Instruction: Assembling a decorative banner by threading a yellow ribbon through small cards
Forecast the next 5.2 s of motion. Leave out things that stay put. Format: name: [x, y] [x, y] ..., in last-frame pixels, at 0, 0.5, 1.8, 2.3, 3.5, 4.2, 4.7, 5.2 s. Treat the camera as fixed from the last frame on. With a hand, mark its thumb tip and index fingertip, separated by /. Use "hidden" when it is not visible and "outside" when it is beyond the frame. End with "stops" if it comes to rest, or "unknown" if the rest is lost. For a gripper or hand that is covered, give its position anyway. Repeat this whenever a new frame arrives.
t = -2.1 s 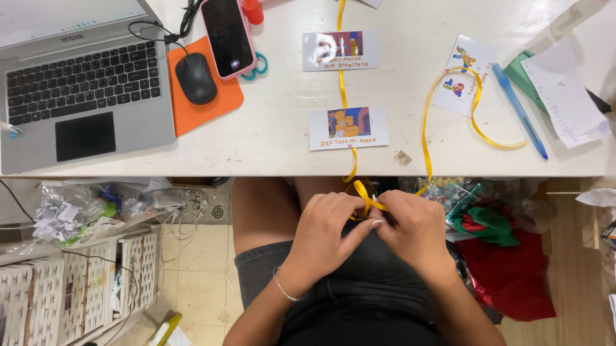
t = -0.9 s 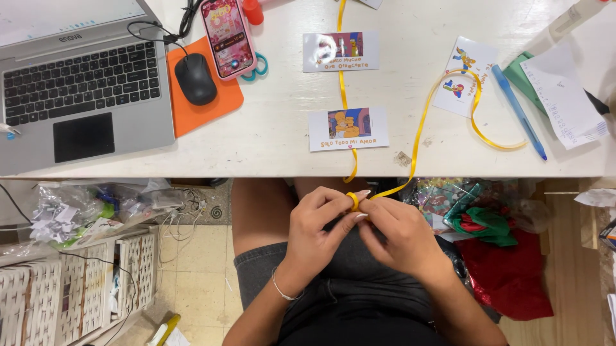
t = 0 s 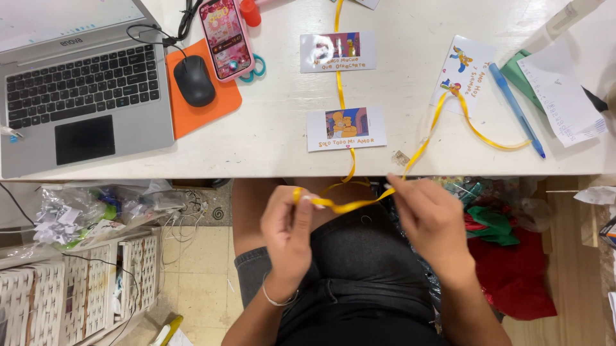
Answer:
yellow ribbon: [345, 208] [361, 206] [365, 205] [355, 215] [349, 204] [340, 214] [355, 182] [355, 182]
left hand: [305, 197]/[318, 205] [369, 219]/[375, 202] [368, 224]/[378, 198] [360, 216]/[358, 219] [343, 223]/[349, 213] [329, 187]/[335, 185] [329, 152]/[335, 132] [318, 113]/[324, 87]
right hand: [399, 190]/[391, 182] [372, 210]/[369, 212] [366, 222]/[358, 215] [367, 215]/[359, 183] [354, 214]/[347, 207] [350, 199]/[334, 179] [366, 151]/[363, 127] [359, 127]/[352, 104]

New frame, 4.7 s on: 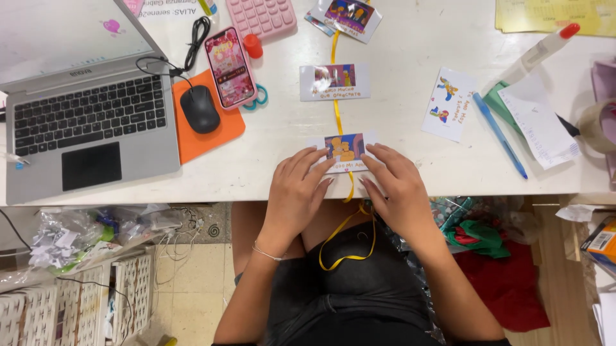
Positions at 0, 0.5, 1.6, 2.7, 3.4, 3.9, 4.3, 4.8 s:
yellow ribbon: [350, 215] [350, 215] [350, 215] [350, 215] [350, 215] [352, 194] [353, 205] [349, 220]
left hand: [330, 178]/[335, 160] [319, 141]/[324, 118] [319, 110]/[333, 95] [316, 132]/[321, 104] [331, 186]/[332, 170] [335, 210]/[334, 206] [338, 223]/[345, 207] [321, 217]/[331, 209]
right hand: [365, 177]/[362, 156] [357, 154]/[351, 133] [361, 104]/[351, 84] [356, 144]/[353, 116] [366, 178]/[369, 162] [343, 206]/[350, 199] [348, 215]/[345, 214] [352, 208]/[362, 195]

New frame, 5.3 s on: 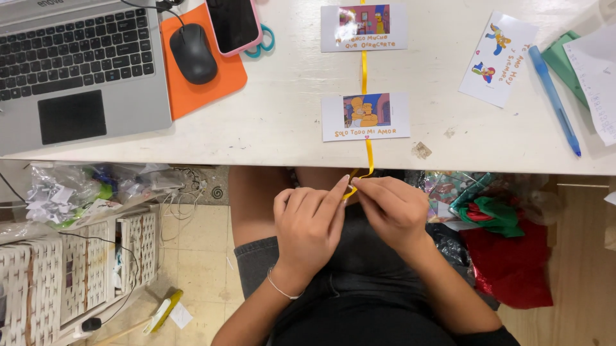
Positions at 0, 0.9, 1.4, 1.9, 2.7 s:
yellow ribbon: [356, 183] [351, 197] [358, 199] [371, 181] [358, 165]
left hand: [342, 196]/[347, 181] [343, 252]/[336, 249] [347, 233]/[340, 238] [329, 184]/[343, 174] [358, 173]/[357, 175]
right hand: [355, 183]/[351, 183] [353, 191]/[349, 183] [356, 190]/[358, 186] [371, 187]/[365, 182] [355, 189]/[358, 174]

